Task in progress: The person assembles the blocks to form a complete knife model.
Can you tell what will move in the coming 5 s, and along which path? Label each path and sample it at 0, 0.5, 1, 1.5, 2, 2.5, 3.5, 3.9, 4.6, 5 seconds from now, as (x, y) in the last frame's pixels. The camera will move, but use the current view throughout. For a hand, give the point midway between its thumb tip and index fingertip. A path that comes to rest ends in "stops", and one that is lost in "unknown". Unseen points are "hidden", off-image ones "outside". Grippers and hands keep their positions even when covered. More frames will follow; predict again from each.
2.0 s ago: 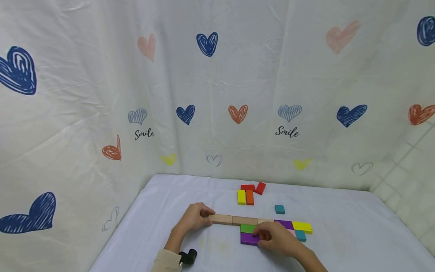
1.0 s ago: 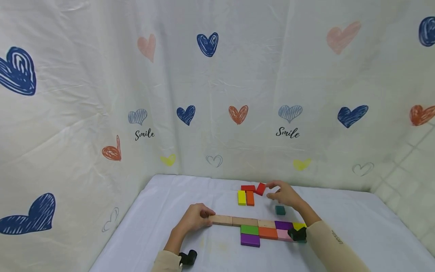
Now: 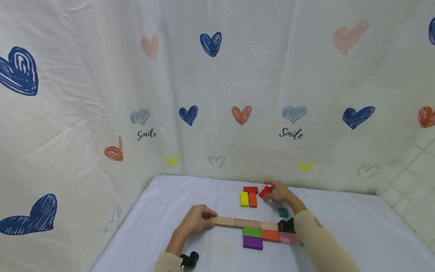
red rectangular block: (265, 192) (266, 199) (266, 200) (269, 196) (272, 198) (276, 203) (279, 221) (277, 233) (275, 244) (275, 245)
right hand: (270, 192) (275, 199) (276, 200) (278, 198) (281, 200) (285, 206) (289, 224) (288, 235) (286, 246) (285, 246)

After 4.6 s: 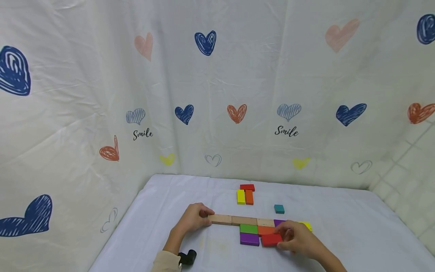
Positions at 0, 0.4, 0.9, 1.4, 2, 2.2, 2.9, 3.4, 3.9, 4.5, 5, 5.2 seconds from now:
right hand: (282, 241) (281, 242) (281, 244) (281, 244) (280, 244) (280, 244) (276, 216) (259, 197) (254, 198) (257, 200) (261, 203) (262, 201)

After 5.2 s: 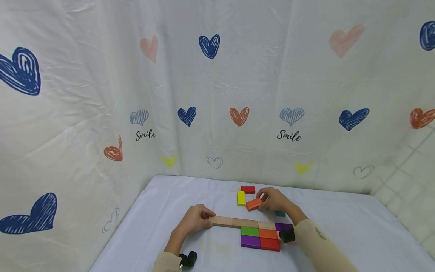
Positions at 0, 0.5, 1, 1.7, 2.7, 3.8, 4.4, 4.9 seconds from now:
orange rectangular block: (254, 204) (257, 201) (263, 203) (270, 206) (290, 230) (292, 247) stops
right hand: (263, 204) (268, 202) (273, 202) (279, 208) (301, 231) (303, 248) stops

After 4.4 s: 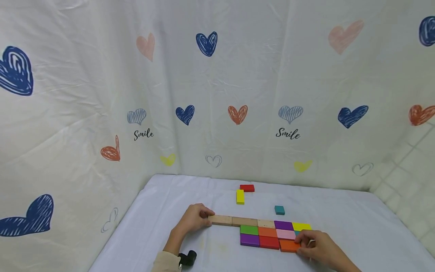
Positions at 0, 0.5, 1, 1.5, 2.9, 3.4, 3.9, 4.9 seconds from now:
yellow rectangular block: (240, 196) (240, 196) (240, 196) (240, 196) (240, 197) (244, 199) (248, 200) (252, 199)
right hand: (302, 248) (301, 248) (300, 248) (298, 233) (246, 196) (247, 200) (254, 201) (260, 199)

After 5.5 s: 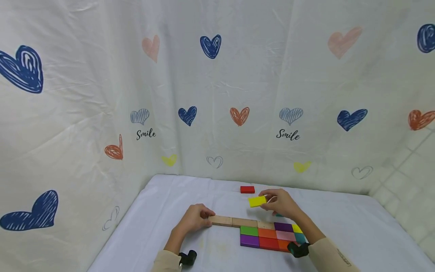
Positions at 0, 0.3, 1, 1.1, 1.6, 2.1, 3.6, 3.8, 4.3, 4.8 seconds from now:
yellow rectangular block: (258, 201) (262, 207) (265, 223) (265, 227) (259, 245) (256, 250) (251, 250) stops
right hand: (266, 202) (270, 208) (274, 225) (273, 229) (268, 246) (264, 250) (261, 254) (261, 254) (262, 250) (263, 207)

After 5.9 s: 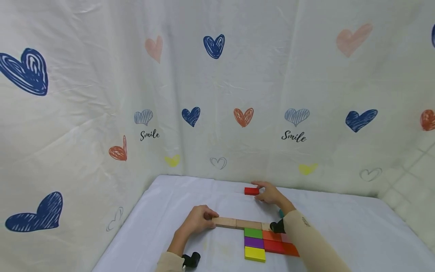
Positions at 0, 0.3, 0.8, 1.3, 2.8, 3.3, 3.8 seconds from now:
red rectangular block: (251, 191) (252, 192) (256, 194) (261, 199) (281, 241) (279, 253) (277, 257)
right hand: (259, 191) (260, 193) (263, 196) (267, 201) (287, 243) (286, 257) (285, 262)

